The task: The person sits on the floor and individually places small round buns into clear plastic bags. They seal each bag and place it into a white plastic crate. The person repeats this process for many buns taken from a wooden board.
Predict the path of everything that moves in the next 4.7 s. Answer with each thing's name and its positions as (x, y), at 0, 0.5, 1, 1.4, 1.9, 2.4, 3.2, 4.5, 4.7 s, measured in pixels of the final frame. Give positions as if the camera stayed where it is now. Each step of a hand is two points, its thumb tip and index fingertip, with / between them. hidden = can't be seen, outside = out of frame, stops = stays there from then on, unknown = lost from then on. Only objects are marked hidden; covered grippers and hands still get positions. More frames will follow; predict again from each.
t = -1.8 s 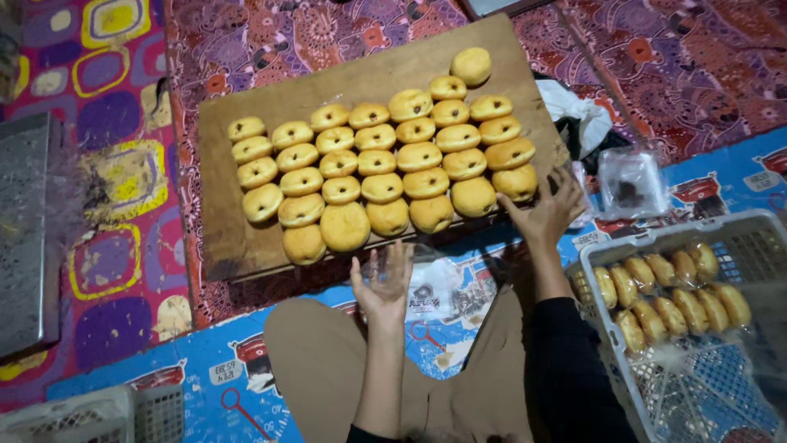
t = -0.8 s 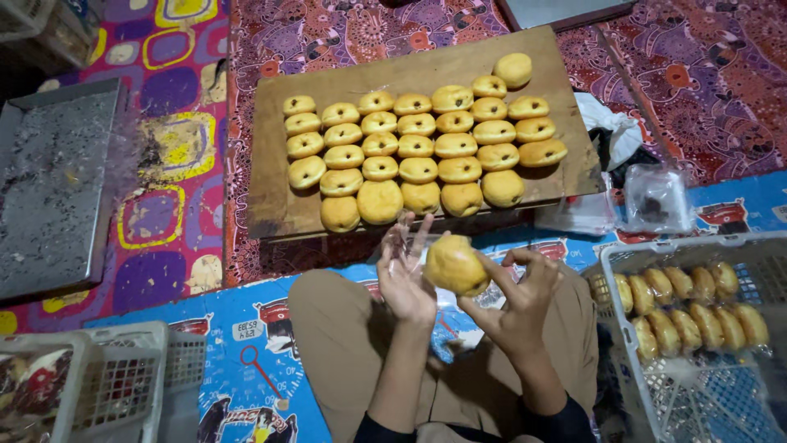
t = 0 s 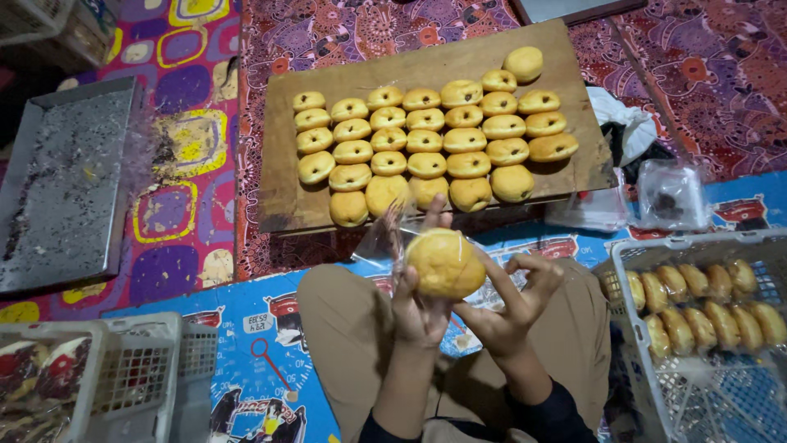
round golden bun: (445, 263) (448, 292) (419, 254) (448, 288) (462, 342) (422, 285) (404, 334) (405, 260) (399, 254)
clear plastic bag with logo: (412, 249) (412, 291) (407, 256) (439, 288) (462, 335) (416, 281) (404, 329) (403, 260) (399, 254)
left hand: (416, 272)/(394, 207) (460, 323)/(455, 253) (420, 272)/(440, 228) (409, 268)/(391, 254) (453, 307)/(448, 311) (399, 282)/(405, 282) (366, 279)/(386, 288) (401, 257)/(387, 256) (401, 265)/(383, 243)
right hand: (449, 298)/(480, 257) (466, 316)/(478, 270) (444, 291)/(463, 248) (465, 290)/(454, 279) (469, 301)/(452, 278) (553, 246)/(556, 246) (396, 304)/(395, 269) (455, 273)/(457, 263) (454, 261)/(454, 256)

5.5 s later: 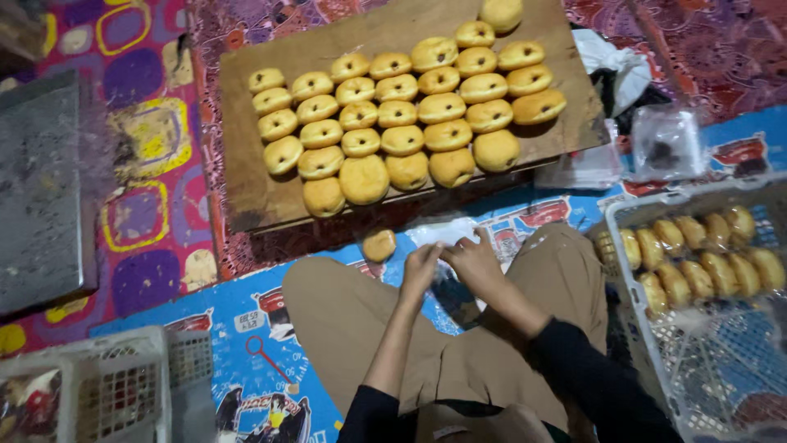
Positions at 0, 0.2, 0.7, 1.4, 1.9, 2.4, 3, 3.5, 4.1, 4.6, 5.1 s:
round golden bun: (496, 150) (496, 150) (497, 154) (431, 240) (418, 264) (449, 344) (379, 271) (381, 312) (348, 277) (378, 269) (365, 245)
clear plastic bag with logo: (443, 256) (510, 226) (391, 232) (425, 232) (415, 261) (451, 333) (380, 267) (385, 310) (350, 276) (378, 264) (365, 246)
left hand: (443, 247)/(447, 249) (507, 271)/(515, 253) (365, 219)/(375, 217) (395, 230)/(407, 204) (386, 241)/(381, 222) (438, 300)/(451, 300) (356, 272)/(362, 251) (353, 286)/(360, 280) (309, 280)/(312, 279) (359, 263)/(348, 274) (403, 239)/(390, 222)
right hand: (456, 260)/(449, 255) (496, 254)/(500, 222) (491, 177)/(526, 150) (430, 263)/(457, 241) (436, 281)/(426, 275) (442, 306)/(425, 278) (539, 224)/(552, 209) (390, 291)/(380, 264) (383, 258)/(377, 262) (440, 255)/(451, 236) (453, 245)/(452, 244)

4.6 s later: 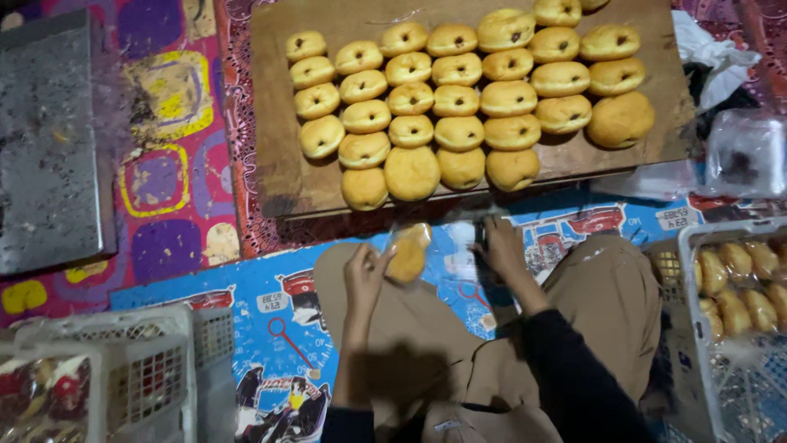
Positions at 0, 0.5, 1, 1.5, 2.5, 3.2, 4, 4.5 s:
round golden bun: (406, 258) (394, 231) (370, 228) stops
large golden bun: (620, 119) (620, 119) (620, 119) (632, 120) (477, 279) (494, 224) (571, 146) (571, 146)
clear plastic bag with logo: (406, 252) (394, 231) (370, 228) stops
clear plastic bag with logo: hidden (474, 227) (526, 233) (432, 206) (437, 228) (288, 233) (234, 235) (210, 255)
left hand: (390, 254)/(376, 264) (438, 230)/(424, 210) (509, 233)/(503, 190) (401, 196)/(416, 185) (439, 337)/(427, 204) (377, 242)/(394, 227) (253, 227)/(225, 216) (216, 249)/(220, 248)
right hand: (472, 247)/(486, 228) (488, 238)/(486, 237) (518, 255)/(536, 200) (599, 142)/(688, 91) (472, 302)/(558, 251) (505, 247)/(519, 205) unknown

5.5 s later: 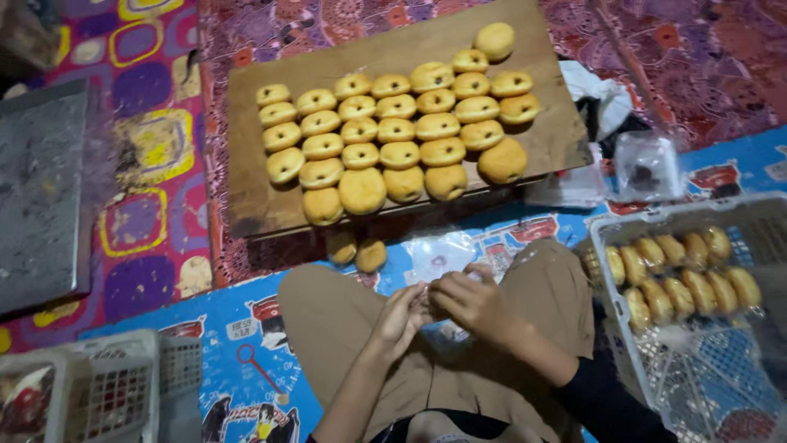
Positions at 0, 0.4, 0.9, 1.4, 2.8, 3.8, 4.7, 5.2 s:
round golden bun: (370, 255) (370, 255) (370, 255) (370, 255) (370, 255) (370, 255) (387, 259) (395, 262)
round golden bun: (341, 247) (341, 247) (341, 247) (341, 247) (341, 247) (341, 247) (359, 251) (369, 271)
large golden bun: (502, 160) (502, 160) (515, 160) (442, 242) (439, 324) (376, 327) (394, 253) (409, 248)
clear plastic bag with logo: (370, 255) (370, 255) (370, 255) (370, 255) (370, 255) (370, 255) (387, 259) (395, 262)
clear plastic bag with logo: (341, 247) (341, 247) (341, 247) (341, 247) (341, 247) (341, 247) (359, 251) (369, 271)
clear plastic bag with logo: (427, 299) (501, 254) (391, 216) (419, 227) (439, 320) (377, 321) (395, 254) (409, 249)
left hand: (421, 283)/(435, 288) (511, 316)/(525, 294) (365, 209)/(375, 202) (388, 223)/(406, 193) (416, 299)/(427, 298) (340, 294)/(344, 299) (362, 248)/(353, 243) (367, 279)/(369, 265)
right hand: (438, 301)/(434, 287) (480, 278)/(488, 244) (494, 182)/(550, 159) (435, 274)/(467, 238) (498, 250)/(497, 230) (399, 281)/(399, 290) (393, 252)/(394, 256) (408, 253)/(407, 250)

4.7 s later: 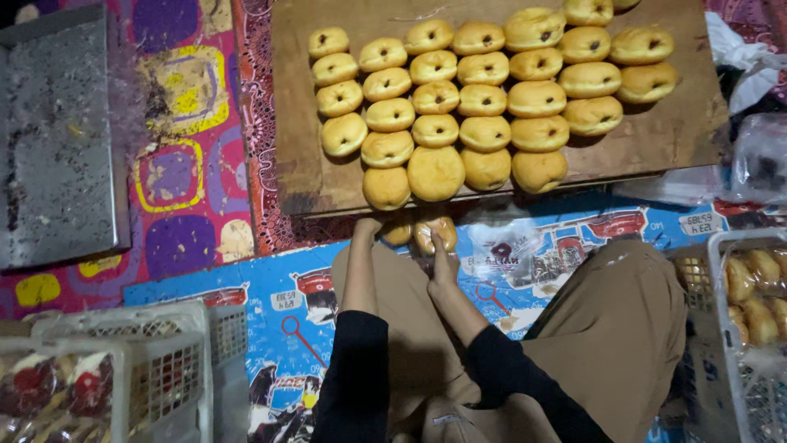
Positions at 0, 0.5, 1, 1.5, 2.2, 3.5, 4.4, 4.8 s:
round golden bun: (433, 246) (436, 245) (497, 297) (738, 377) stops
round golden bun: (395, 230) (409, 257) (436, 273) (450, 251) (772, 397) outside stops
large golden bun: (434, 234) (453, 231) (524, 324) outside (757, 365) stops
clear plastic bag with logo: (433, 246) (436, 245) (493, 296) (738, 377) stops
clear plastic bag with logo: (395, 230) (409, 257) (436, 273) (454, 252) (772, 397) outside stops
clear plastic bag with logo: (434, 234) (453, 231) (520, 324) outside (757, 365) stops
clear plastic bag with logo: hidden hidden hidden hidden hidden (481, 228) (535, 252) (418, 228)
left hand: (397, 225)/(387, 219) (405, 263)/(407, 248) (435, 280)/(434, 249) (452, 260)/(450, 238) (764, 360)/(765, 348) (414, 275)/(403, 259) (543, 280)/(512, 238) (390, 217)/(400, 211)
right hand: (434, 234)/(433, 236) (453, 239)/(450, 233) (532, 336)/(527, 307) (779, 384)/outside outside (490, 224)/(489, 226) (540, 264)/(533, 228) (514, 178)/(562, 157)

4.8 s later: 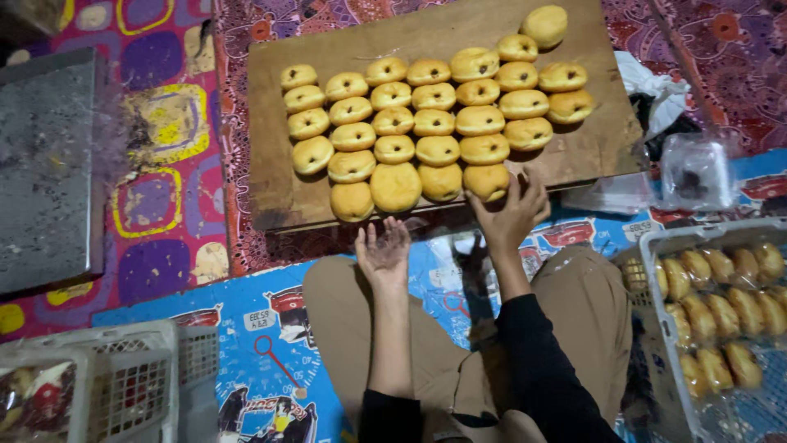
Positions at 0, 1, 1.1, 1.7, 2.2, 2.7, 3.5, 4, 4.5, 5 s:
round golden bun: (486, 181) (405, 265) (431, 285) (461, 373) (381, 279) (384, 345) (397, 252) (404, 244) (402, 251) hidden
clear plastic bag with logo: (386, 244) (399, 283) (432, 304) (469, 389) (374, 292) (380, 350) (392, 252) (405, 243) (402, 251) hidden
clear plastic bag with logo: hidden hidden hidden hidden hidden hidden hidden (447, 246) (508, 258) (403, 239)
left hand: (359, 233)/(369, 228) (388, 268)/(407, 221) (399, 268)/(408, 237) (447, 334)/(449, 335) (363, 297)/(353, 262) (360, 303)/(367, 303) (385, 258)/(376, 260) (414, 258)/(398, 242) (512, 284)/(506, 268) (372, 228)/(388, 222)
right hand: (470, 192)/(510, 172) (443, 322)/(436, 302) (452, 325)/(439, 317) (467, 351)/(445, 324) (452, 304)/(459, 249) (399, 310)/(385, 297) (461, 251)/(460, 238) (456, 247)/(458, 250) (491, 273)/(500, 238) (509, 156)/(545, 143)

